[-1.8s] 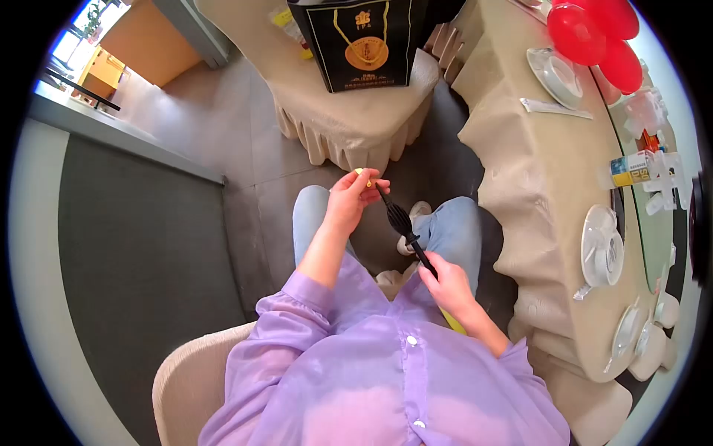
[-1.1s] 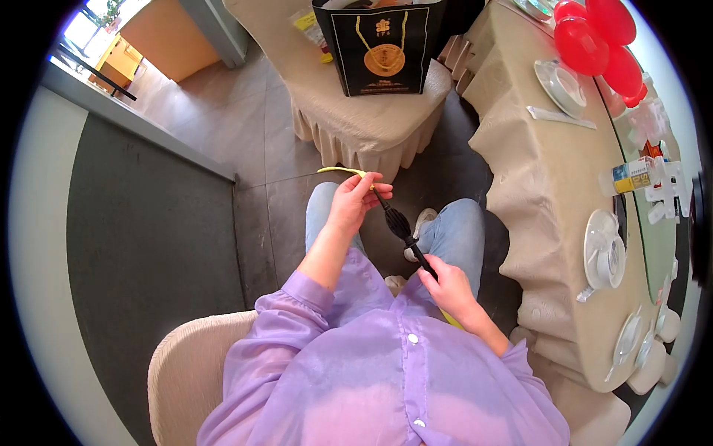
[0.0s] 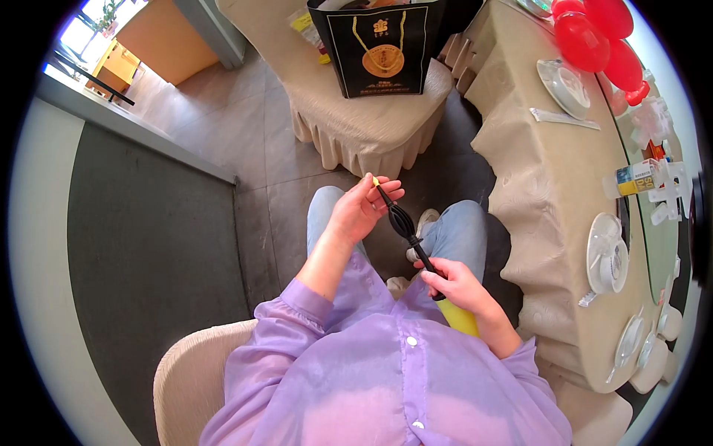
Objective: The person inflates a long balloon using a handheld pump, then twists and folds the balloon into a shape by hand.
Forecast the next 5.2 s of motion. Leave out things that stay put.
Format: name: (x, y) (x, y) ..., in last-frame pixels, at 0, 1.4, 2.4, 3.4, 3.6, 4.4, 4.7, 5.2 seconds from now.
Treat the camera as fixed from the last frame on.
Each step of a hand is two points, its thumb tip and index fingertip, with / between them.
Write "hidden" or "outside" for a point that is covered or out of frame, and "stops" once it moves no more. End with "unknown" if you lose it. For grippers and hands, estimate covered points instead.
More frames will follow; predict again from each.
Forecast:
yellow and black hand pump: (431, 273) (430, 290) (408, 266) (406, 269) (404, 268) (417, 277) (406, 260) (414, 270)
long pale yellow balloon: (375, 181) (384, 195) (351, 175) (356, 189) stops
left hand: (368, 176)/(385, 178) (387, 197)/(407, 202) (356, 180)/(364, 181) (361, 191)/(380, 198) (355, 191)/(372, 198) (377, 197)/(385, 208) stops
right hand: (424, 275)/(417, 267) (425, 282)/(411, 283) (424, 303)/(425, 287) (423, 302)/(421, 289) (420, 302)/(419, 287) (431, 317)/(432, 300) (418, 285)/(414, 279) (426, 308)/(427, 293)

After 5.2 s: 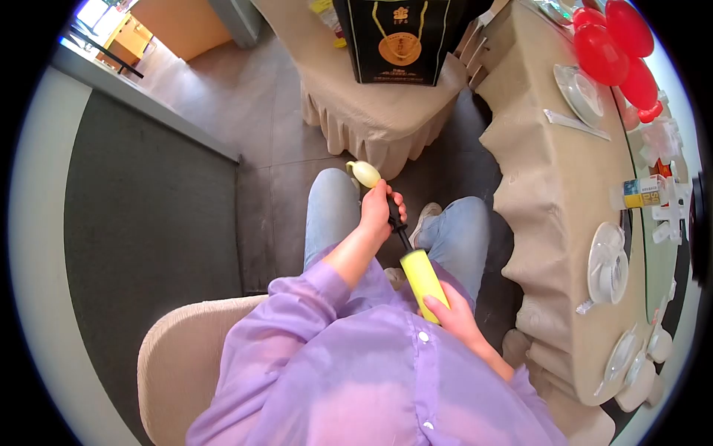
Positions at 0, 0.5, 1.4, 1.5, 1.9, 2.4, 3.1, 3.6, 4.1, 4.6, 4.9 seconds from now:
yellow and black hand pump: (414, 260) (395, 241) (393, 254) (382, 235) (375, 238) (384, 253) (388, 259) (400, 243) (403, 247) (404, 257) (391, 242)
long pale yellow balloon: (363, 173) (321, 136) (293, 153) (294, 154) (270, 148) (270, 152) (272, 155) (296, 150) (294, 145) (294, 152) (291, 151)
left hand: (385, 179)/(391, 191) (359, 163)/(365, 174) (346, 167)/(355, 176) (350, 163)/(358, 173) (338, 161)/(345, 172) (339, 176)/(346, 185) (344, 177)/(351, 185) (372, 177)/(378, 185) (376, 178)/(382, 186) (367, 179)/(374, 188) (363, 173)/(370, 183)
right hand: (425, 299)/(426, 284) (404, 273)/(401, 262) (407, 291)/(406, 273) (391, 271)/(390, 261) (387, 276)/(386, 262) (397, 287)/(396, 271) (403, 293)/(402, 277) (403, 275)/(403, 266) (409, 278)/(408, 268) (411, 287)/(411, 275) (394, 272)/(396, 259)

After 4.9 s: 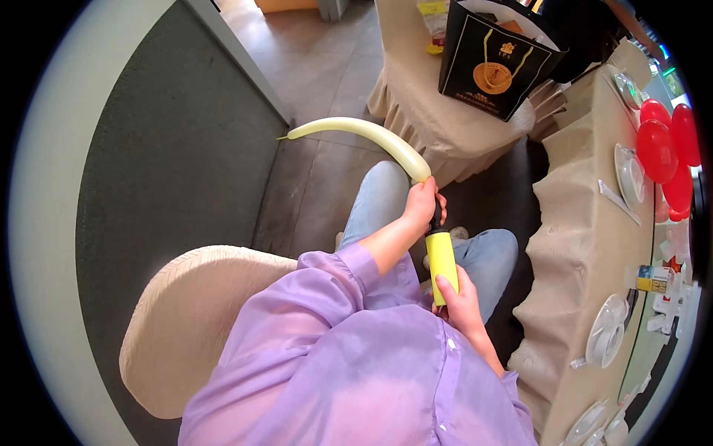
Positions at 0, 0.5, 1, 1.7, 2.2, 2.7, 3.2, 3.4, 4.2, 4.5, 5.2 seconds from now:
yellow and black hand pump: (440, 250) (441, 255) (446, 254) (463, 274) (455, 277) (476, 312) (484, 124) (479, 111) stops
long pale yellow balloon: (372, 132) (373, 136) (380, 128) (391, 122) (413, 107) (372, 96) (404, 94) (406, 96) (402, 130) (393, 134) (407, 149)
left hand: (432, 177)/(436, 189) (430, 187)/(434, 196) (435, 187)/(439, 197) (453, 191)/(455, 201) (466, 176)/(468, 194) (405, 122)/(412, 140) (423, 167)/(419, 188) (425, 169)/(431, 190) (429, 233)/(415, 246) (425, 241)/(408, 253) (412, 296)/(398, 298)
right hand: (439, 277)/(440, 266) (442, 284)/(441, 274) (445, 282)/(446, 274) (465, 309)/(465, 298) (457, 239)/(457, 233) (473, 275)/(468, 276) (461, 118)/(463, 110) (456, 113)/(457, 98) (407, 164)/(404, 172) (397, 170)/(397, 177) (389, 126)/(391, 132)

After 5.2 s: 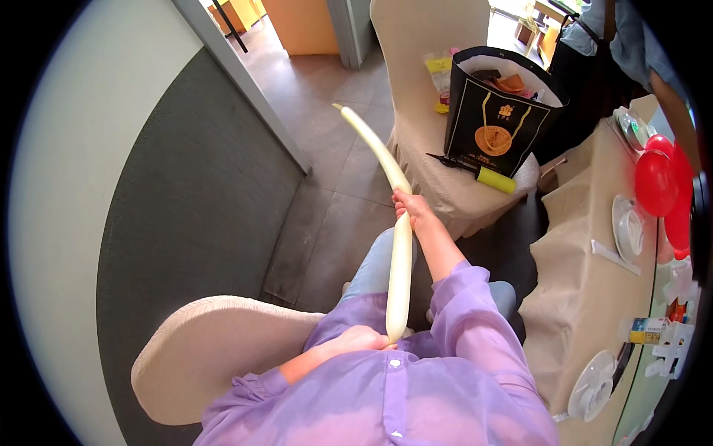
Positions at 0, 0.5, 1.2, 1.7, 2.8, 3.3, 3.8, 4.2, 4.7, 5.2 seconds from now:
long pale yellow balloon: (403, 217) (413, 215) (424, 208) (405, 261) (337, 326) (333, 329) (333, 331) (334, 332) stops
left hand: (394, 351)/(382, 352) (377, 370)/(375, 367) (353, 368)/(354, 366) (169, 337)/(198, 371) (430, 296)/(419, 302) (424, 321)/(409, 323) (412, 333)/(397, 333) (407, 335)/(391, 335) (403, 337)/(386, 337) (400, 336)/(383, 337)
right hand: (391, 191)/(393, 197) (403, 174)/(407, 181) (422, 169)/(422, 173) (407, 230)/(405, 234) (459, 258)/(456, 259) (473, 252)/(469, 258) (494, 244)/(491, 252) (515, 241)/(511, 248) (534, 238)/(531, 245) (545, 236)/(537, 243)

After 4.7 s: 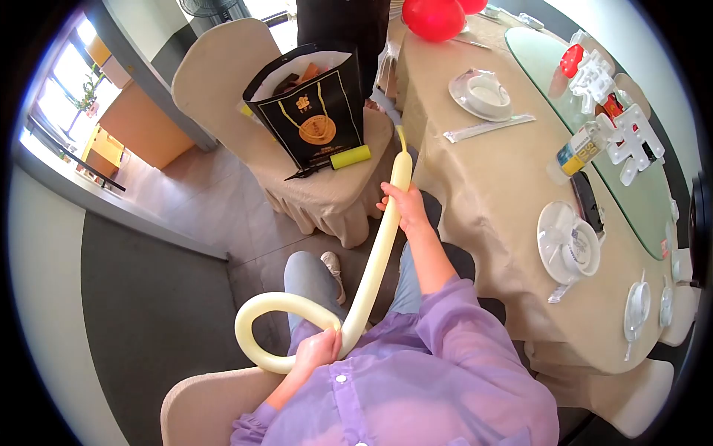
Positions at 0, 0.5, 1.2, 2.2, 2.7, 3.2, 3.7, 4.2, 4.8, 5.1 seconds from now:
long pale yellow balloon: (281, 365) (279, 364) (277, 363) (378, 186) (353, 312) (343, 368) (336, 367) (320, 366) (318, 330) (310, 325)
left hand: (341, 334)/(330, 343) (337, 336)/(327, 344) (332, 337)/(321, 346) (260, 239)/(253, 279) (283, 290)/(274, 326) (172, 312)/(182, 352) (170, 310)/(181, 353) (125, 277)/(144, 320) (87, 237)/(95, 276) (46, 203)/(44, 236)
right hand: (387, 177)/(392, 185) (396, 168)/(396, 178) (401, 164)/(395, 176) (327, 197)/(298, 142) (276, 296)/(245, 273) (224, 340)/(225, 327) (256, 355)/(260, 344) (293, 361)/(298, 357) (319, 337)/(318, 331) (318, 342)/(313, 334)

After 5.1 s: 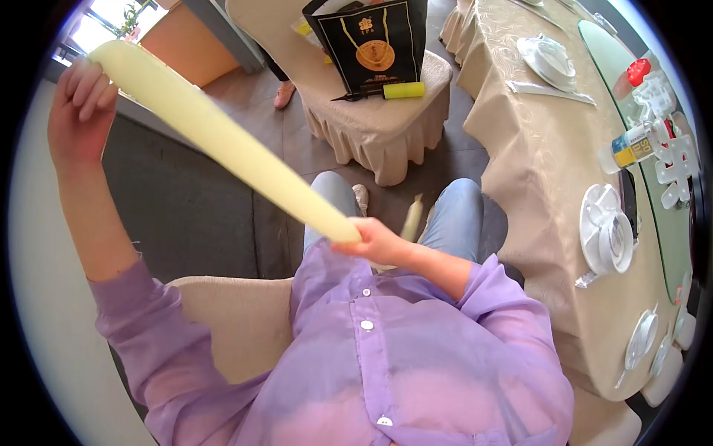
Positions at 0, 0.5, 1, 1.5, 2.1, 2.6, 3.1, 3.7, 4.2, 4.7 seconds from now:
long pale yellow balloon: (334, 225) (320, 205) (309, 183) (316, 180) (408, 69) (391, 74) (394, 84) (330, 100) (275, 80) (238, 59)
right hand: (334, 257)/(331, 249) (341, 239)/(345, 229) (347, 223)/(352, 225) (352, 217)/(352, 213) (394, 64)/(399, 81) (373, 82)/(373, 110) (378, 91)/(375, 121) (326, 160)/(330, 169) (308, 159)/(323, 174) (308, 157)/(327, 172)

